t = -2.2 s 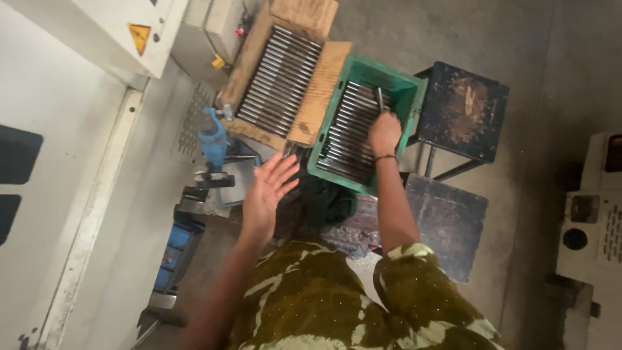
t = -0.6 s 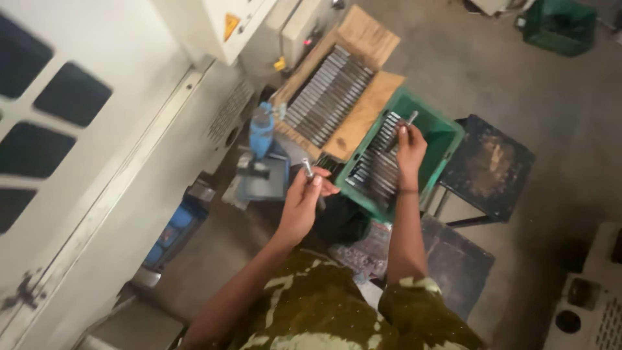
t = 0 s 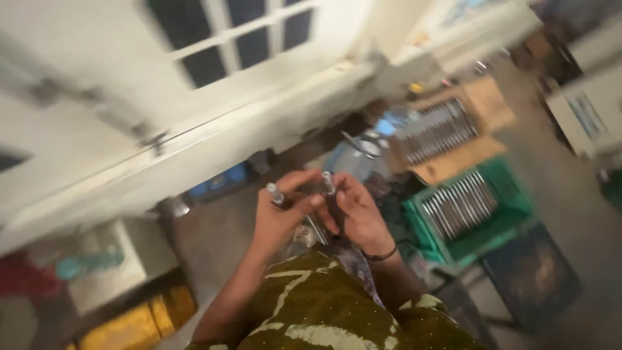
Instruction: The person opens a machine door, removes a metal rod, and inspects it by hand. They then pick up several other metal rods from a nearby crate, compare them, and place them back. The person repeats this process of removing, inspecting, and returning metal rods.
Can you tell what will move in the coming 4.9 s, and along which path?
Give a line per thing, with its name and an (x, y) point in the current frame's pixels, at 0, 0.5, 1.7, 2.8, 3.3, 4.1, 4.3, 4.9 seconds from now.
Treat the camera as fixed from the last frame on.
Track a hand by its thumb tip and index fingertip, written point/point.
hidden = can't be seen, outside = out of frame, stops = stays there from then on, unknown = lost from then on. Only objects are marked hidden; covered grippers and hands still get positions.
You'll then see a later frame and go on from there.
steel rod with machined tip: (279, 198) (182, 268) outside (153, 302) (168, 292) (154, 281) (151, 286) (171, 310)
steel rod with machined tip: (330, 192) (229, 235) (210, 320) (196, 285) (189, 243) (196, 246) (194, 250) (207, 271)
left hand: (316, 200)/(317, 179) (221, 248)/(213, 234) (200, 338)/(188, 335) (181, 282)/(185, 254) (146, 275)/(152, 229) (131, 265)/(138, 258) (174, 266)/(157, 244) (196, 282)/(187, 276)
right hand: (343, 192)/(330, 186) (237, 252)/(233, 237) (186, 314)/(167, 303) (209, 281)/(188, 295) (188, 251)/(186, 235) (215, 256)/(201, 261) (215, 259)/(200, 262) (191, 277)/(174, 257)

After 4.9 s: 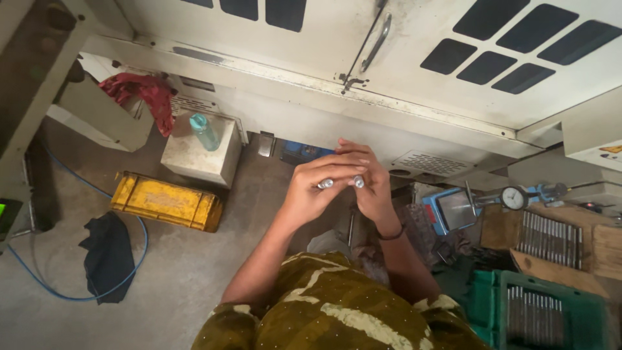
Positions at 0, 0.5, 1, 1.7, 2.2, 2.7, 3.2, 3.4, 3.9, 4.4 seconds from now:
steel rod with machined tip: (324, 185) (313, 175) (299, 161) (308, 166) (305, 179) (297, 185) (286, 174) (302, 151) (357, 116) (366, 123)
steel rod with machined tip: (358, 182) (347, 168) (340, 190) (335, 183) (325, 184) (331, 165) (315, 153) (328, 134) (379, 107) (383, 98)
left hand: (352, 181)/(359, 170) (346, 175)/(350, 156) (325, 155)/(330, 154) (316, 151)/(328, 162) (310, 157)/(320, 172) (278, 147)/(288, 163) (262, 140)/(283, 146) (282, 116)/(296, 131) (339, 79)/(361, 82) (363, 90)/(372, 73)
right hand: (349, 175)/(341, 156) (340, 174)/(334, 160) (351, 187)/(331, 199) (340, 183)/(328, 184) (338, 191)/(331, 185) (365, 174)/(344, 159) (349, 145)/(321, 142) (358, 128)/(325, 124) (405, 96)/(383, 98) (404, 88)/(388, 86)

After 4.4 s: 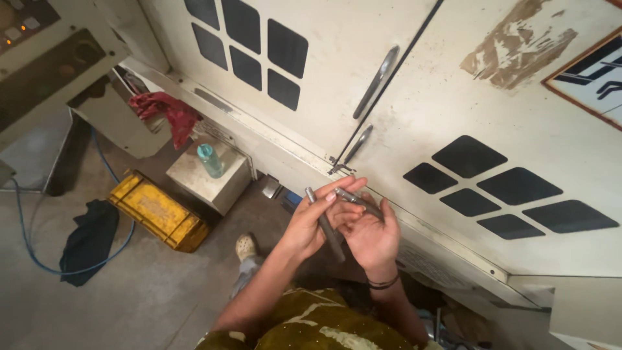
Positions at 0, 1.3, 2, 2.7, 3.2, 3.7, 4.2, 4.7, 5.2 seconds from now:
steel rod with machined tip: (325, 224) (328, 222) (318, 240) (314, 248) (309, 230) (324, 229) (366, 272) (315, 225) (315, 226)
steel rod with machined tip: (360, 202) (358, 216) (355, 240) (374, 259) (367, 250) (381, 232) (346, 216) (344, 212) (360, 229)
left hand: (330, 192)/(349, 177) (328, 218)/(342, 213) (328, 209)/(342, 205) (346, 252)/(356, 239) (339, 235)/(344, 221) (311, 205)/(324, 185) (365, 271)/(373, 262) (330, 228)/(334, 225) (337, 229)/(339, 217)
right hand: (385, 199)/(365, 193) (382, 216)/(367, 212) (390, 253)/(359, 233) (375, 272)/(383, 254) (369, 268)/(379, 238) (393, 241)/(389, 227) (372, 230)/(357, 220) (367, 215)/(350, 204) (383, 231)/(369, 221)

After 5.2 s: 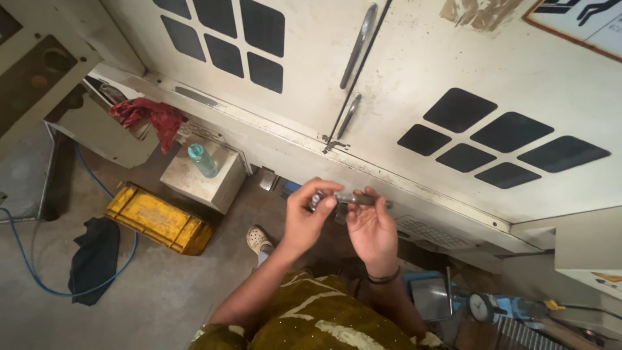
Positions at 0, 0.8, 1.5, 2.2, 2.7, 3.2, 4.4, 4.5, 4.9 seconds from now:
steel rod with machined tip: (316, 200) (318, 198) (311, 200) (307, 183) (319, 124) (364, 93) (168, 36) (163, 31) (140, 18)
steel rod with machined tip: (361, 199) (356, 198) (359, 203) (359, 183) (377, 153) (394, 153) hidden hidden outside
cream sliding machine door with large handle: (241, 49) (241, 49) (241, 49) (241, 49) (241, 49) (248, 12) outside outside outside
left hand: (339, 200)/(338, 188) (343, 197)/(339, 187) (338, 199)/(340, 181) (319, 184)/(324, 173) (334, 115)/(343, 127) (379, 88)/(382, 102) (180, 21)/(189, 29) (172, 12)/(178, 14) outside
right hand: (383, 198)/(368, 189) (388, 205)/(365, 194) (389, 208)/(365, 198) (381, 191)/(366, 178) (399, 163)/(385, 150) (412, 160)/(401, 155) (307, 94)/(297, 91) (295, 70)/(287, 64) outside

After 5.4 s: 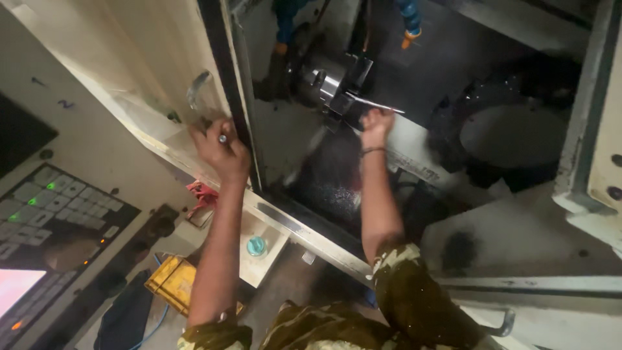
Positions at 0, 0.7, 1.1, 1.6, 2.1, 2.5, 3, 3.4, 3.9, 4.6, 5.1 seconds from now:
steel rod with machined tip: (379, 105) (367, 115) (370, 122) (366, 113) (370, 108) (370, 109) (370, 109) (372, 110) (373, 107) (376, 121) (547, 343)
cream sliding machine door with large handle: (155, 73) (158, 81) (158, 81) (158, 81) (158, 81) (158, 81) (158, 81) (158, 81) (158, 81) (159, 69) (211, 135)
left hand: (226, 120)/(222, 115) (226, 122)/(222, 119) (229, 118)/(222, 116) (227, 117)/(222, 116) (223, 116)/(217, 112) (223, 114)/(217, 111) (222, 112)/(217, 110) (223, 114)/(218, 112) (223, 118)/(219, 114) (222, 113)/(219, 105) (230, 121)/(234, 122)
right hand: (405, 86)/(389, 81) (393, 88)/(365, 82) (379, 95)/(366, 104) (359, 102)/(365, 95) (362, 97)/(364, 102) (361, 98)/(363, 105) (361, 100)/(363, 109) (363, 101)/(362, 111) (364, 98)/(365, 112) (361, 112)/(359, 113) (523, 310)/(522, 291)

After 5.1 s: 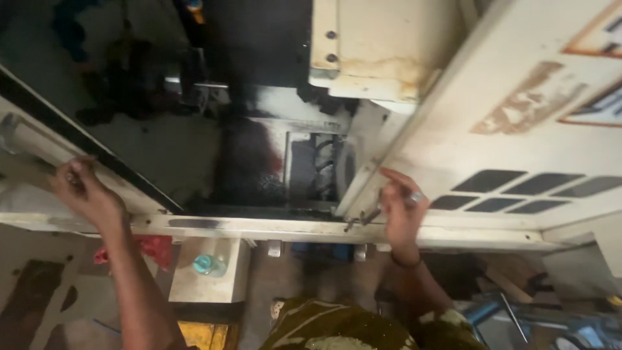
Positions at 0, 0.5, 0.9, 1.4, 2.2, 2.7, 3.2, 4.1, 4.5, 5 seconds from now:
steel rod with machined tip: (74, 179) (251, 193) (333, 190) (334, 185) (329, 189) (395, 202) (458, 165) (452, 163) (435, 161) (443, 164)
steel rod with machined tip: (414, 198) (379, 201) (390, 196) (485, 205) (591, 213) (598, 211) (610, 232) (611, 252) stops
cream sliding machine door with large handle: (49, 175) (156, 132) (241, 142) (271, 149) (321, 158) (321, 158) (321, 158) hidden hidden hidden
cream sliding machine door with small handle and tape residue: (515, 146) (528, 150) (552, 153) outside outside outside outside stops
left hand: (74, 156)/(85, 157) (263, 181)/(269, 183) (345, 182)/(345, 182) (345, 173)/(344, 175) (340, 176)/(342, 176) (406, 189)/(404, 181) (469, 142)/(462, 129) (453, 158)/(457, 146) (444, 140)/(446, 145) (444, 167)/(449, 137)
right hand: (390, 185)/(386, 172) (372, 200)/(359, 208) (381, 190)/(371, 202) (480, 190)/(460, 200) (605, 191)/(577, 194) (606, 196)/(591, 202) (614, 214)/(599, 221) (611, 235)/(593, 245) stops

